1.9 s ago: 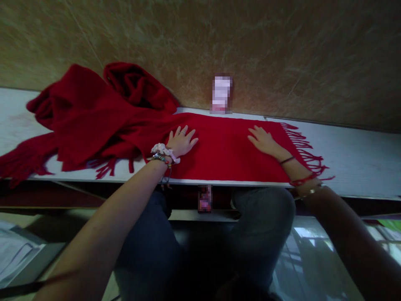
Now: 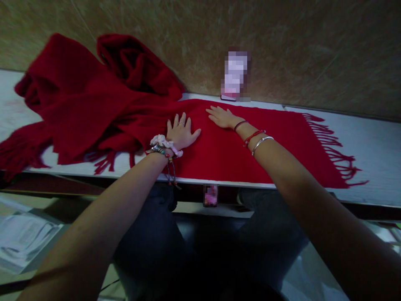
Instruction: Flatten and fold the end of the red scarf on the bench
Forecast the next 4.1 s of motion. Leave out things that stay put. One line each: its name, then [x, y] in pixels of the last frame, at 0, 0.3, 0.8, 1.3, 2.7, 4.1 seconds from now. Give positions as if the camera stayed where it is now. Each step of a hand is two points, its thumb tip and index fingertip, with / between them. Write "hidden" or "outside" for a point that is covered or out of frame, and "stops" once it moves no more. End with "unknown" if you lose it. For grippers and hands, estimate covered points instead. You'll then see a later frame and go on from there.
left hand: [200, 129]/[190, 118] [200, 133]/[190, 119] [198, 133]/[185, 118] [193, 113]/[191, 112] [198, 113]/[193, 106] [215, 109]/[211, 103]

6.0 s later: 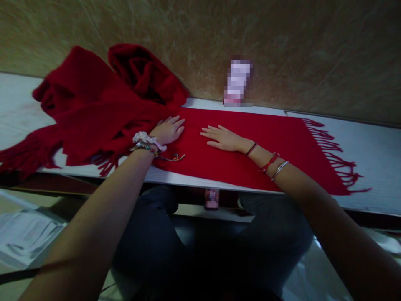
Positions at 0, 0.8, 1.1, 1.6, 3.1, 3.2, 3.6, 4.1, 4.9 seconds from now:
red fringed scarf: [216, 148] [216, 145] [216, 145] [216, 148] [218, 150] [217, 150] [217, 150] [218, 153] [221, 157]
right hand: [207, 144]/[199, 135] [269, 130]/[265, 123] [271, 130]/[267, 123] [261, 123]/[258, 115] [256, 117]/[253, 115] [258, 119]/[254, 116] [258, 120]/[254, 116] [276, 133]/[277, 132] [286, 153]/[280, 148]

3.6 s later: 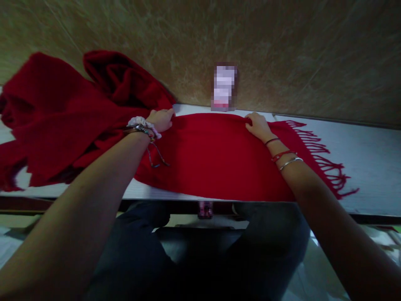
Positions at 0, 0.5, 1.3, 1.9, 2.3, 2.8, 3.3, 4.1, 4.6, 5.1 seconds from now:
red fringed scarf: [208, 156] [208, 160] [210, 165] [208, 146] [208, 144] [210, 145] stops
left hand: [171, 121]/[175, 117] [168, 119]/[169, 112] [174, 163]/[175, 152] [188, 140]/[190, 129] [183, 138]/[185, 129] [195, 140]/[197, 132] [194, 146]/[207, 141] [191, 140]/[194, 138] [184, 128]/[189, 126] [175, 146]/[181, 147]
right hand: [247, 124]/[243, 119] [266, 137]/[266, 136] [276, 158]/[270, 152] [236, 143]/[232, 134] [253, 139]/[248, 133] [284, 140]/[276, 139] [291, 138]/[287, 137] [279, 144]/[275, 137] [297, 132]/[289, 131] [299, 157]/[290, 157]

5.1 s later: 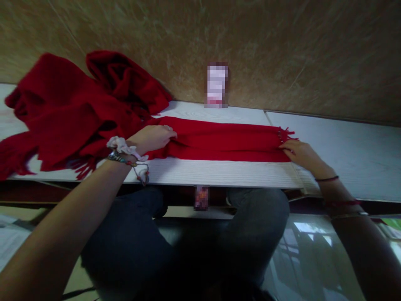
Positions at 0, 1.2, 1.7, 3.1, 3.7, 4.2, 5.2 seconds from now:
left hand: [169, 139]/[176, 141] [168, 153]/[168, 156] [188, 160]/[190, 156] [179, 153]/[183, 155] [183, 154]/[179, 155] [215, 158]/[218, 154] [219, 131]/[221, 131]
right hand: [284, 149]/[277, 150] [293, 161]/[285, 162] [294, 161]/[286, 160] [290, 162]/[286, 162] [292, 162]/[289, 164] [298, 155]/[294, 156] [252, 141]/[256, 122]

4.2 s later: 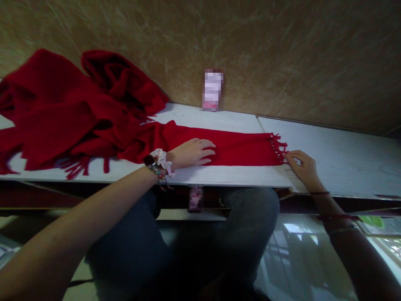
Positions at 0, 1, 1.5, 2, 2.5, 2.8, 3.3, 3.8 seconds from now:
left hand: [211, 159]/[214, 155] [215, 134]/[217, 134] [233, 137]/[235, 135] [233, 136]/[232, 135] [232, 133]/[231, 133] [231, 132]/[231, 132] [231, 131]/[231, 131] [232, 129]/[231, 128]
right hand: [287, 157]/[283, 158] [245, 144]/[249, 126] [246, 144]/[248, 127] [245, 144]/[247, 128] [246, 143]/[248, 128] [247, 143]/[249, 128] [247, 144]/[249, 128] [250, 140]/[253, 125]

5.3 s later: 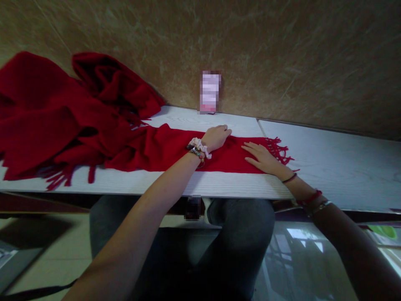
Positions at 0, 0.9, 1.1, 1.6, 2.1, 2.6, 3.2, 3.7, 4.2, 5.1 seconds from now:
left hand: [226, 136]/[229, 137] [238, 154]/[237, 142] [235, 148]/[231, 140] [235, 148]/[230, 140] [234, 148]/[230, 139] [234, 147]/[230, 139] [233, 149]/[231, 140] [235, 154]/[235, 144] [220, 136]/[222, 134] [219, 131]/[220, 132]
right hand: [245, 159]/[240, 147] [247, 156]/[245, 145] [249, 154]/[247, 144] [251, 153]/[248, 144] [251, 151]/[249, 143] [251, 152]/[249, 143] [254, 151]/[252, 142] [247, 147]/[245, 136] [258, 137]/[254, 132] [257, 141]/[253, 141]

